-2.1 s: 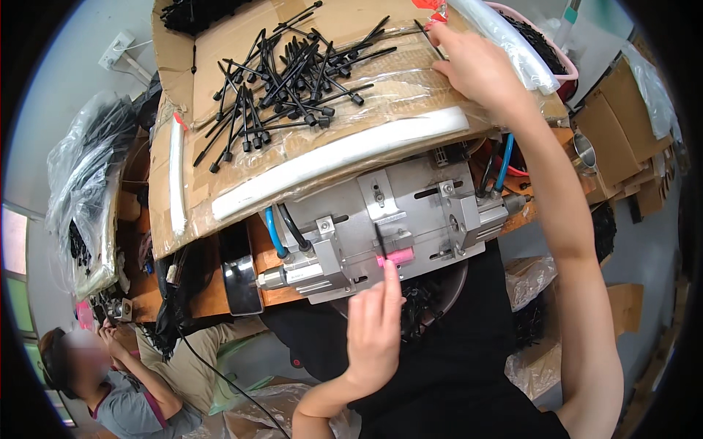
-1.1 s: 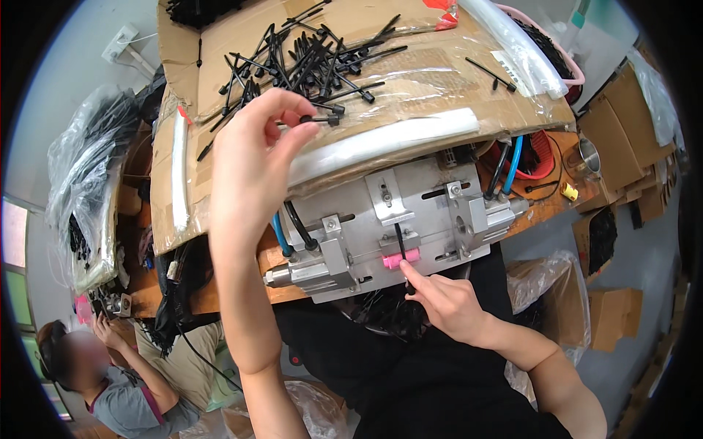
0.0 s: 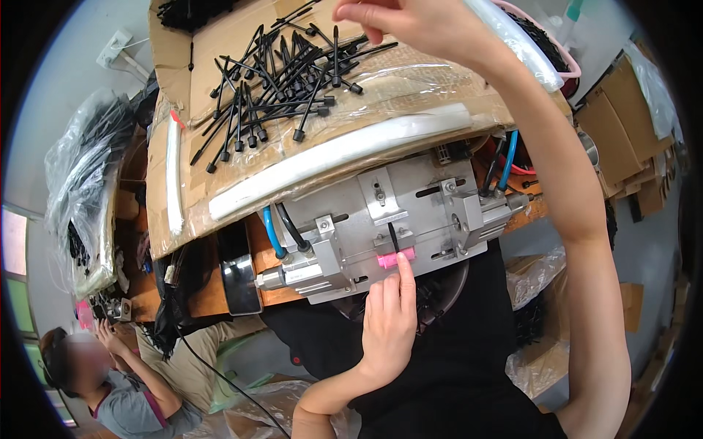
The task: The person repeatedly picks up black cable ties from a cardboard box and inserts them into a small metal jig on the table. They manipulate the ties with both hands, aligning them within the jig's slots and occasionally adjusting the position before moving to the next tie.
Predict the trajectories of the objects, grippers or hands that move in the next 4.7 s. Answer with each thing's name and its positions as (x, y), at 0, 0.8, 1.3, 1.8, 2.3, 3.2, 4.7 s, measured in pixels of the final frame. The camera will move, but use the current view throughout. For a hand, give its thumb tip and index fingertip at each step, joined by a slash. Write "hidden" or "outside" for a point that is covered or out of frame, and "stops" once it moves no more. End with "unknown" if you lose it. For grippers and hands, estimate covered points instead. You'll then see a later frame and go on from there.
black cable tie: (310, 108) (306, 128) (395, 239) hidden hidden hidden hidden
black cable tie: hidden (367, 36) (517, 35) (399, 251) (397, 263) hidden hidden
black cable tie: (300, 102) (300, 102) (300, 102) (303, 102) (360, 112) (388, 243) hidden
left hand: (402, 296)/(401, 255) (305, 189)/(315, 162) (398, 299)/(401, 252) (327, 126)/(307, 112) (337, 132)/(316, 119) (394, 304)/(392, 264) (408, 292)/(401, 252)
right hand: (338, 13)/(340, 21) (359, 70)/(347, 63) (554, 80)/(530, 52) (410, 298)/(407, 263) (419, 295)/(425, 254) (469, 78)/(448, 65) (443, 280)/(454, 237)

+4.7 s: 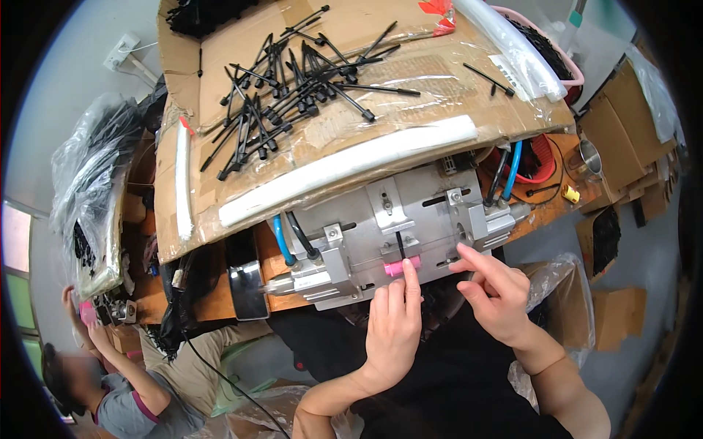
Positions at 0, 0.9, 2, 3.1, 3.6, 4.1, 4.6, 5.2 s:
black cable tie: (350, 101) (439, 30) (402, 254) hidden hidden hidden hidden hidden
black cable tie: hidden hidden (287, 131) (400, 245) (409, 269) hidden hidden hidden
black cable tie: (380, 89) (380, 89) (380, 89) (377, 55) (426, 259) (402, 268) hidden hidden
black cable tie: hidden hidden hidden hidden hidden (247, 150) (319, 196) (399, 248)
black cable tie: hidden hidden hidden hidden hidden (366, 49) (374, 54) (469, 160)
left hand: (413, 298)/(407, 260) (344, 176)/(329, 168) (285, 146)/(279, 123) (414, 298)/(409, 260) (291, 177)/(288, 145) (270, 180)/(265, 163) (374, 311)/(379, 282) (405, 299)/(408, 253)
right hand: (448, 287)/(459, 244) (457, 35)/(453, 20) (410, 304)/(407, 266) (396, 61)/(398, 53) (425, 305)/(426, 271) (396, 182)/(390, 161) (358, 76)/(361, 70) (461, 229)/(466, 200)

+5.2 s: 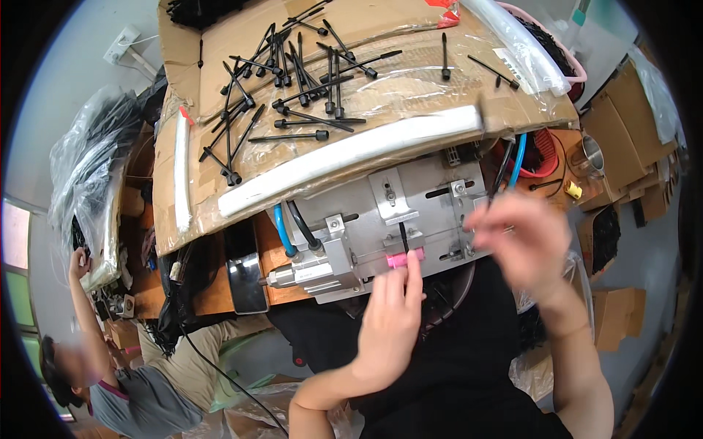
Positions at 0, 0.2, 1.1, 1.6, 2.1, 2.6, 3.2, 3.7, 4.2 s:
black cable tie: (404, 240) (413, 262) hidden hidden hidden hidden hidden hidden hidden
black cable tie: (484, 148) (421, 254) hidden hidden hidden hidden hidden hidden hidden
black cable tie: (289, 137) (301, 129) (405, 238) hidden hidden hidden hidden hidden hidden
black cable tie: (445, 57) (445, 57) (491, 57) (408, 247) (410, 257) (410, 257) hidden hidden hidden
black cable tie: (321, 122) (321, 122) (321, 122) (332, 115) (320, 140) (345, 164) (371, 244) (374, 241) (355, 271)
black cable tie: hidden hidden hidden hidden hidden (313, 22) (532, 54) (435, 244) (409, 248)
left hand: (410, 293)/(414, 245) (325, 139)/(312, 122) (414, 293)/(413, 250) (291, 119)/(296, 111) (284, 184)/(296, 167) (333, 241)/(329, 207) (412, 293)/(412, 251) (415, 293)/(413, 252) (373, 324)/(382, 312)
right hand: (471, 221)/(478, 191) (421, 305)/(422, 268) (488, 99)/(486, 89) (413, 295)/(411, 261) (360, 83)/(356, 78) (329, 55)/(335, 47) (572, 107)/(545, 84) (436, 293)/(438, 257) (413, 297)/(409, 261)

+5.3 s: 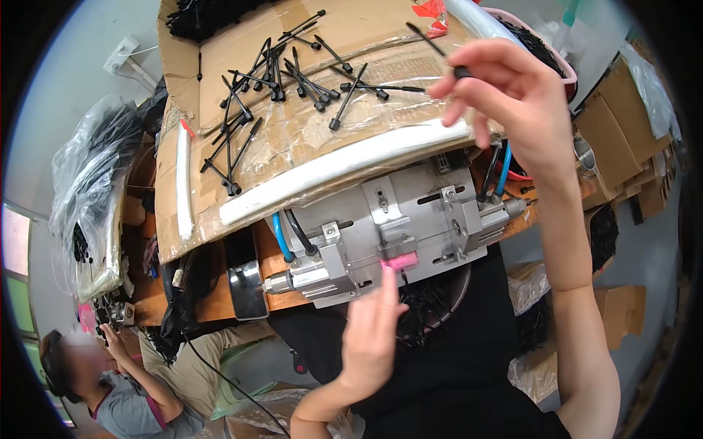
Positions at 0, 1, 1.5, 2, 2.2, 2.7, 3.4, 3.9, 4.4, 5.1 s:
black cable tie: (437, 48) (399, 252) hidden hidden hidden hidden hidden hidden hidden hidden
black cable tie: (349, 97) (352, 108) (397, 245) hidden hidden hidden hidden hidden hidden hidden
black cable tie: (359, 82) (359, 82) (359, 82) (327, 77) (357, 62) (442, 32) (549, 134) (482, 204) (498, 202) (483, 226)
black cable tie: hidden hidden hidden (315, 97) (317, 110) (328, 101) (396, 242) hidden hidden hidden
black cable tie: hidden hidden hidden hidden hidden (326, 102) (326, 102) (338, 111) (346, 155) (396, 246)
left hand: (394, 307)/(389, 270) (345, 158)/(346, 143) (410, 296)/(404, 260) (311, 107)/(313, 83) (323, 119)/(322, 103) (301, 129)/(300, 119) (409, 296)/(405, 255) (334, 160)/(336, 142) (329, 234)/(337, 191) (397, 305)/(402, 263)
right hand: (462, 75)/(447, 58) (408, 300)/(403, 265) (440, 295)/(449, 245) (355, 98)/(346, 96) (356, 121)/(354, 112) (421, 39)/(417, 43) (566, 171)/(533, 97) (481, 271)/(480, 242) (494, 254)/(495, 230) (474, 278)/(473, 261)

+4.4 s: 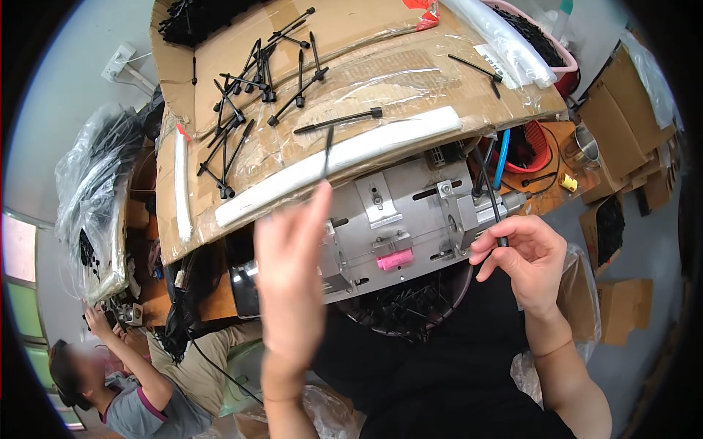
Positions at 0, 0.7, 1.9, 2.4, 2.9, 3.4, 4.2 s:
black cable tie: (491, 198) (476, 222) (388, 263) hidden hidden hidden hidden
black cable tie: (327, 156) (388, 245) hidden hidden hidden hidden hidden
black cable tie: (338, 120) (338, 120) (338, 120) (454, 118) (390, 252) hidden hidden
black cable tie: (297, 97) (297, 97) (325, 227) (389, 244) hidden hidden hidden
black cable tie: (300, 79) (300, 79) (300, 79) (300, 79) (297, 81) (390, 244) hidden
black cable tie: hidden (226, 158) (226, 158) (226, 158) (226, 158) (226, 158) (214, 169)
left hand: (317, 236)/(321, 193) (393, 304)/(395, 262) (355, 297)/(339, 249) (402, 293)/(400, 245) (306, 120)/(305, 105) (405, 299)/(398, 260) (232, 195)/(225, 185)
right hand: (489, 252)/(489, 226) (468, 277)/(467, 260) (389, 187)/(385, 162) (474, 178)/(462, 144) (398, 298)/(393, 264) (431, 292)/(443, 241) (242, 141)/(238, 141)

